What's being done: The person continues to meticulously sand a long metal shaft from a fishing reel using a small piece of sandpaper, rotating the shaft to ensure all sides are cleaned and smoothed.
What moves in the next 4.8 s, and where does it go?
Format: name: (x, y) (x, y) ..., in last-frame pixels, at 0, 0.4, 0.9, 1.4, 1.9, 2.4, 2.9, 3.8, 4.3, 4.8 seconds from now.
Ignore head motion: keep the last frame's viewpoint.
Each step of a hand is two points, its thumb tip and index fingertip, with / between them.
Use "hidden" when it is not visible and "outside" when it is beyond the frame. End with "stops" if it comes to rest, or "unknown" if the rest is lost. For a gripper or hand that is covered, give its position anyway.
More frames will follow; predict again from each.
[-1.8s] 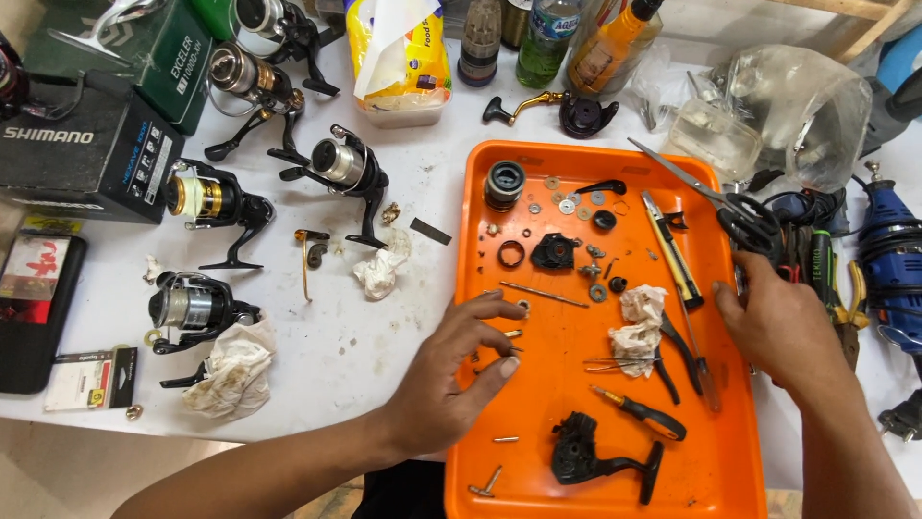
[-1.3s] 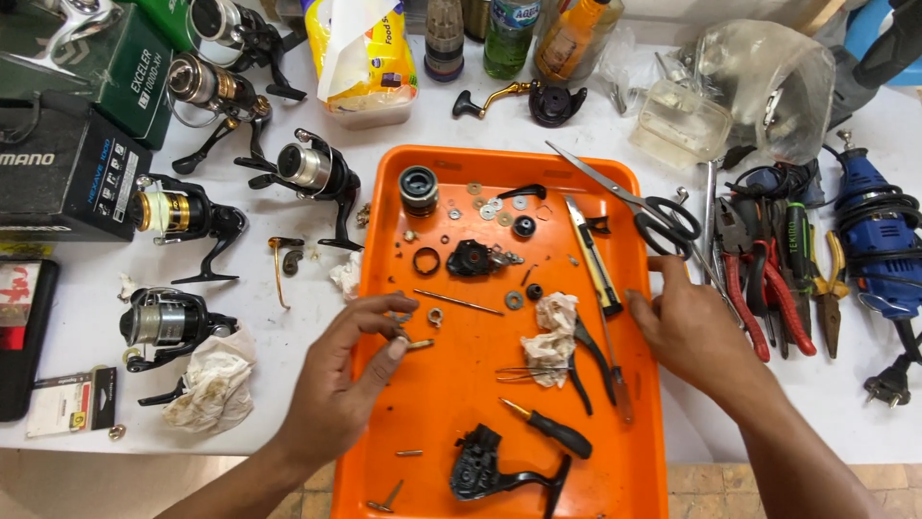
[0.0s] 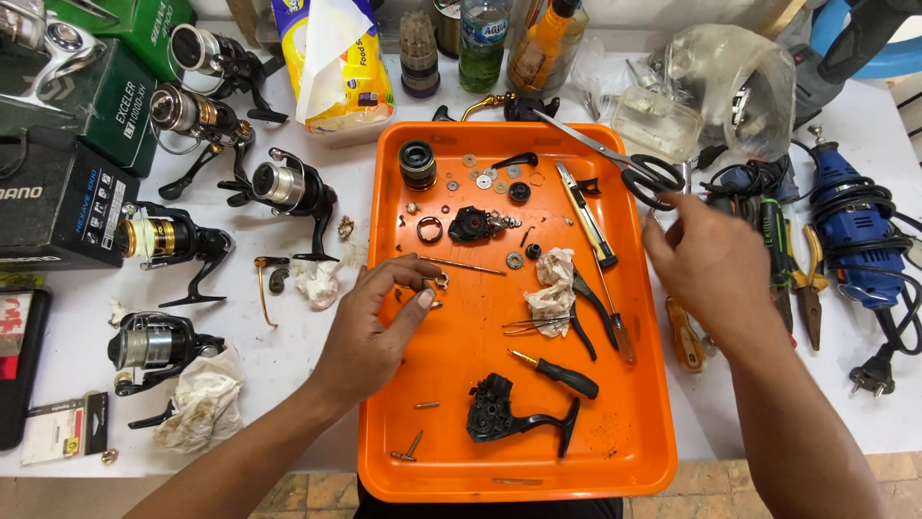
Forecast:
yellow and purple tissue pack: (337, 63) (337, 63) (337, 63) (337, 63) (337, 63) (337, 63) (350, 48) (337, 28) (332, 38) (349, 70)
left hand: (430, 295)/(431, 298) (428, 242)/(427, 247) (444, 261)/(442, 256) (473, 339)/(470, 329) (445, 254)/(445, 254) (320, 48)/(295, 35) (401, 62)/(329, 20) outside outside (346, 6)/outside
right hand: (643, 231)/(655, 205) (607, 182)/(615, 146) (614, 165)/(604, 146) (605, 165)/(605, 140) (591, 176)/(597, 150) (578, 217)/(590, 194) (579, 224)/(591, 203) (573, 233)/(585, 208) stops

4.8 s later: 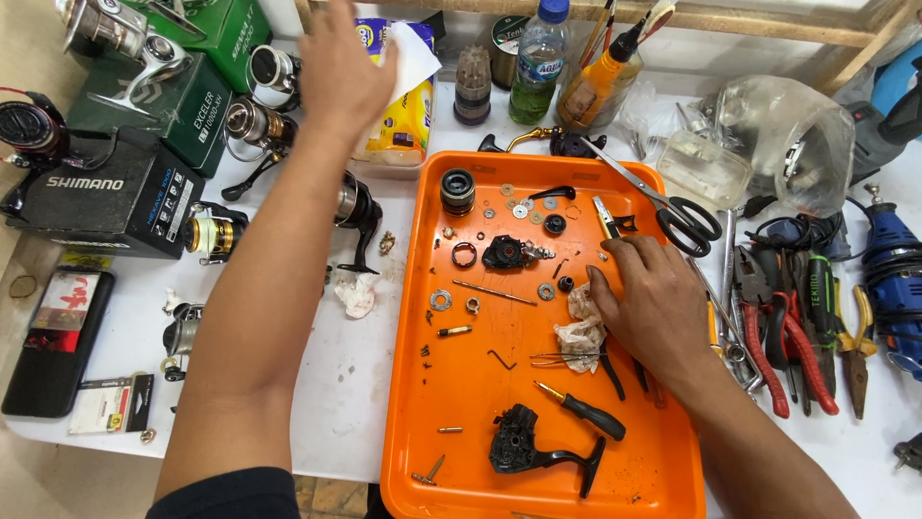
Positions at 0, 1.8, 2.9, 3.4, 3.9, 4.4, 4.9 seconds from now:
yellow and purple tissue pack: (395, 94) outside outside outside (364, 91) (406, 139) (402, 151)
clear plastic box: (390, 167) (205, 48) (214, 95) (215, 103) (357, 181) (396, 215) (392, 226)
large dark sandpaper sheet: hidden (397, 30) (428, 55) (383, 50) (552, 147) (716, 332) (666, 338)
left hand: (399, 37)/(357, 16) outside (196, 9)/(192, 8) (190, 5)/(183, 5) (305, 104)/(301, 101) (355, 151)/(342, 153) (351, 160)/(336, 159)
right hand: (593, 270)/(608, 244) (577, 244)/(586, 225) (422, 77)/(418, 77) (432, 58)/(423, 59) (579, 155)/(560, 140) (692, 340)/(656, 322) (654, 361)/(620, 343)

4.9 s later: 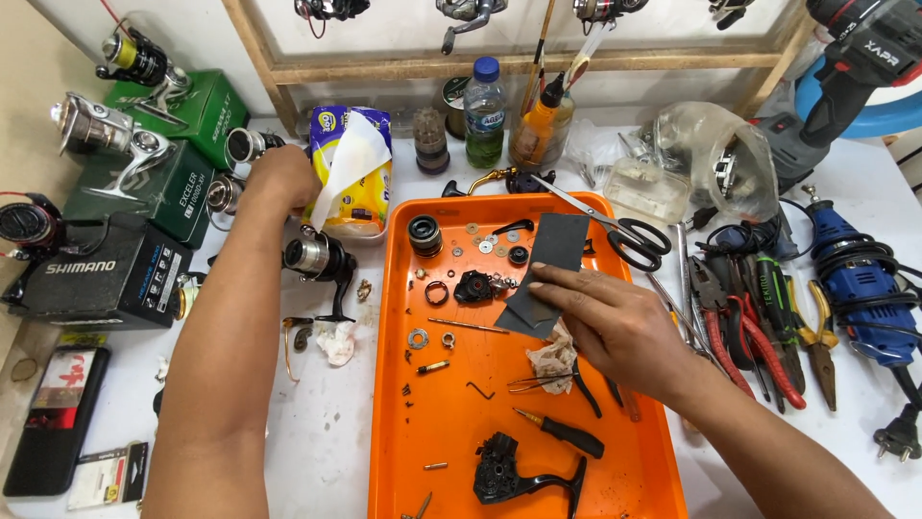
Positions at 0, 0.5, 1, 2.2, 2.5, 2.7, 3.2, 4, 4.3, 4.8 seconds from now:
large dark sandpaper sheet: (546, 271) (521, 298) (493, 306) (495, 305) (494, 305) (497, 309) (526, 295) (673, 104) (617, 112) (586, 130)
small sandpaper strip: (529, 306) (526, 332) hidden (584, 290) hidden hidden hidden (711, 113) (650, 112) (615, 168)
left hand: (314, 186)/(302, 188) (348, 165)/(350, 164) (502, 337)/(506, 338) (487, 328)/(491, 331) (487, 326)/(492, 330) (488, 331)/(494, 332) (488, 330)/(491, 328) (453, 304)/(450, 307) (453, 313)/(457, 302) (452, 316)/(459, 310)
right hand: (561, 306)/(528, 292) (545, 331)/(515, 302) (514, 355)/(491, 311) (555, 297)/(559, 301) (549, 310)/(524, 316) (535, 330)/(522, 322) (552, 313)/(554, 322) (682, 121)/(701, 150) (631, 123)/(637, 140) (595, 142)/(619, 154)

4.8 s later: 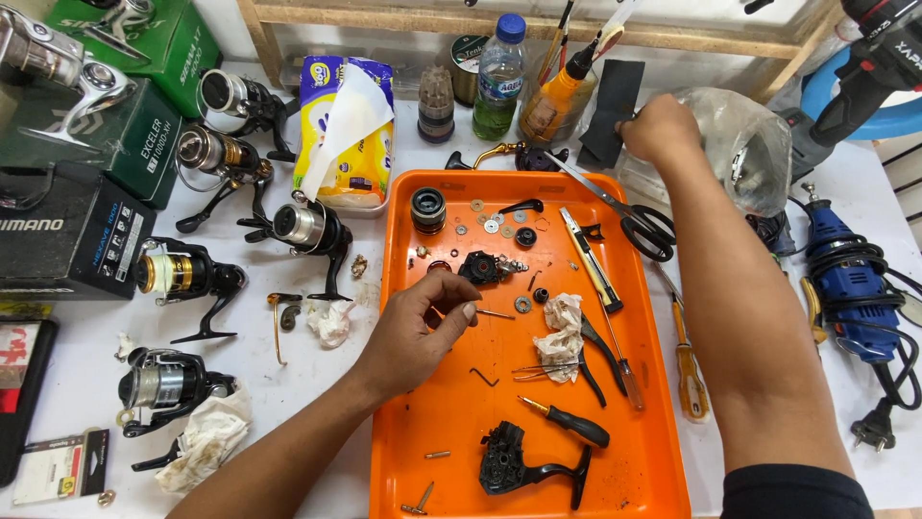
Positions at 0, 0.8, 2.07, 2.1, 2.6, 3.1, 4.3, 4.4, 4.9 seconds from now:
small sandpaper strip: (645, 157) (579, 250) (593, 295) (592, 296) (555, 348) (490, 391) (528, 306) (527, 305) (500, 355)
thin bent metal shaft: (484, 376) (484, 376) (484, 376) (484, 376) (484, 376) (477, 376) (515, 310) stops
left hand: (474, 308)/(480, 301) (469, 293)/(473, 292) (405, 239)/(414, 259) (397, 236)/(409, 255) (419, 245)/(425, 259) (458, 272)/(456, 283) (506, 321)/(510, 326) (509, 326)/(512, 332) (511, 334)/(517, 347)
right hand: (616, 126)/(639, 141) (584, 258)/(580, 244) (565, 295)/(565, 289) (566, 293)/(565, 285) (557, 353)/(540, 333) (510, 390)/(495, 373) (534, 310)/(528, 328) (532, 311)/(524, 325) (535, 305)/(524, 299)

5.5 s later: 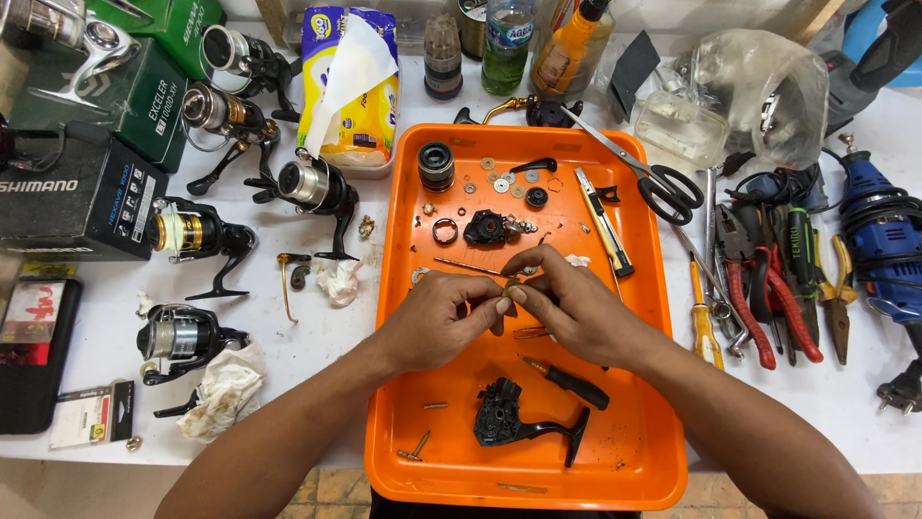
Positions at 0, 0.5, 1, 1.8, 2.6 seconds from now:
small sandpaper strip: (498, 319) (500, 323) (480, 311) (502, 294) (504, 294)
left hand: (504, 300)/(511, 318) (505, 308)/(510, 327) (501, 308)/(503, 324) (503, 302)/(491, 307) (505, 306)/(496, 310)
right hand: (517, 288)/(505, 271) (520, 288)/(506, 279) (522, 282)/(510, 278) (518, 288)/(512, 298) (516, 288)/(513, 299)

